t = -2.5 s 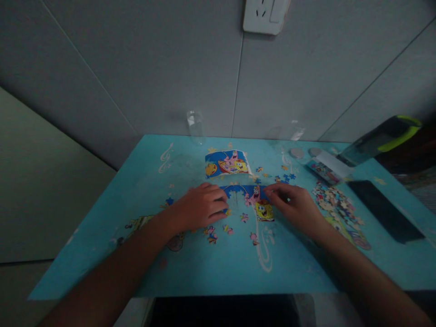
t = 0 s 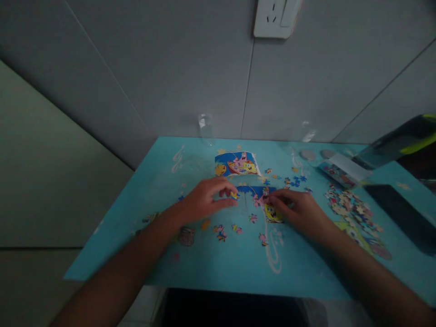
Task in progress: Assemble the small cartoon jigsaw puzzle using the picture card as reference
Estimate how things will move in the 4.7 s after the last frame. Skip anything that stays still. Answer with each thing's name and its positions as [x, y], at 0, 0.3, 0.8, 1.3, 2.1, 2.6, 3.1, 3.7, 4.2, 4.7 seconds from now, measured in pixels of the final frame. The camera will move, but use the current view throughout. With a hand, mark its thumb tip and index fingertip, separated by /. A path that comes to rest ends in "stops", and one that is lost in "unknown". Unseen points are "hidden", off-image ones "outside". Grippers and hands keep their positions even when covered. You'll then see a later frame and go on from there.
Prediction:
blue and yellow jigsaw piece: [234, 194] [202, 158] hidden hidden [236, 214] stops
left hand: [237, 204]/[237, 195] [198, 155]/[207, 157] [169, 142]/[176, 143] [240, 224]/[242, 215] [235, 216]/[243, 209] [235, 211]/[244, 208] [236, 214]/[245, 213] [238, 216]/[246, 215] [237, 215]/[244, 214] [238, 217]/[241, 217]
right hand: [272, 200]/[268, 201] [272, 201]/[267, 200] [271, 202]/[266, 199] [267, 207]/[261, 208] [263, 217]/[257, 219] [262, 220]/[256, 220] [262, 218]/[257, 219] [262, 217]/[258, 218] [286, 184]/[280, 177] [281, 180]/[278, 177]

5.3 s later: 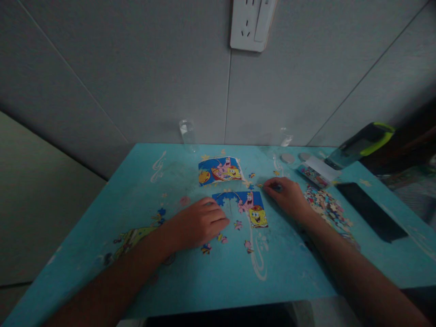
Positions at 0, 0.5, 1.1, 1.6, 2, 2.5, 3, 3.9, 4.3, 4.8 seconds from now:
pink jigsaw piece: [249, 246] [249, 246] [249, 246] [249, 246] [249, 246] [248, 243] [248, 246] [238, 250] stops
left hand: [223, 225]/[225, 226] [223, 226]/[225, 225] [215, 209]/[220, 205] [216, 210]/[221, 207] [223, 230]/[226, 222] [221, 223]/[224, 222] [222, 225]/[224, 224] [222, 225]/[223, 225] [220, 222]/[223, 222] [215, 214]/[218, 213]
right hand: [267, 188]/[264, 187] [258, 205]/[252, 203] [265, 192]/[261, 190] [269, 187]/[267, 184] [263, 198]/[257, 197] [255, 253]/[248, 247] [254, 252]/[249, 248] [244, 264]/[238, 257] [246, 242]/[240, 241] [251, 222]/[246, 223]

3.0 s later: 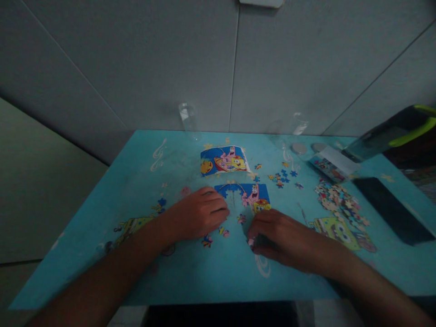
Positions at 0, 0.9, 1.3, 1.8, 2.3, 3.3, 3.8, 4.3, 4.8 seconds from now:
pink jigsaw piece: [251, 242] [240, 245] stops
left hand: [224, 219]/[227, 217] [224, 219]/[225, 218] [223, 216]/[226, 215] [217, 207]/[220, 205] [215, 203]/[217, 203] [211, 196]/[213, 194] [213, 199]/[215, 197] stops
right hand: [258, 248]/[252, 244] [246, 260]/[240, 252] [249, 237]/[243, 236] [256, 218]/[250, 218] [262, 203]/[257, 201] stops

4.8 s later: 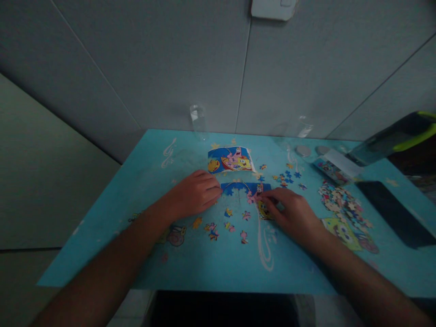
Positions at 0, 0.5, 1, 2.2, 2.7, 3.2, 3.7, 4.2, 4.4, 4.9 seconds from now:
right hand: [266, 200]/[260, 200] [267, 200]/[261, 199] [268, 200]/[260, 198] [267, 200]/[260, 198] [268, 201]/[261, 197] [267, 202]/[260, 198] [266, 202]/[259, 199] [267, 201]/[259, 198] [269, 199]/[261, 196] [275, 195]/[267, 190]

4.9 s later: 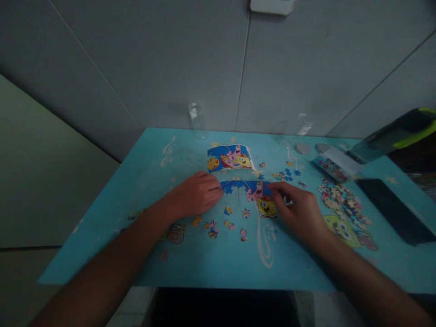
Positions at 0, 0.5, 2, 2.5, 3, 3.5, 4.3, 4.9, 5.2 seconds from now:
left hand: [220, 197]/[222, 197] [220, 197]/[222, 197] [210, 175]/[213, 171] [212, 180]/[217, 176] [220, 190]/[228, 185] [222, 197]/[231, 191] [219, 199]/[229, 193] stops
right hand: [275, 193]/[266, 188] [275, 194]/[267, 191] [262, 211]/[253, 206] [247, 232]/[239, 232] [242, 256]/[234, 258] [238, 257]/[240, 260] [256, 221]/[246, 216] [256, 217]/[247, 214] [256, 216]/[248, 212]

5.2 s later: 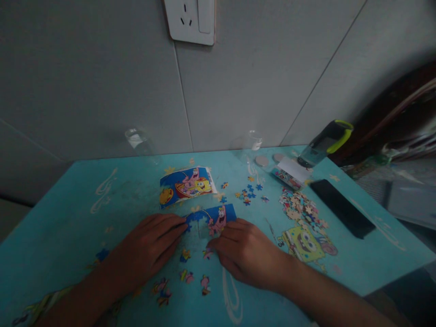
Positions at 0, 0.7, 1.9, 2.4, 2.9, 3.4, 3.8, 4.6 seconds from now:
right hand: [218, 254]/[210, 250] [218, 256]/[209, 254] [245, 202]/[241, 200] [243, 203]/[243, 202] [252, 192]/[249, 193] [242, 197]/[238, 196] [227, 202]/[223, 198] [231, 200]/[225, 197]

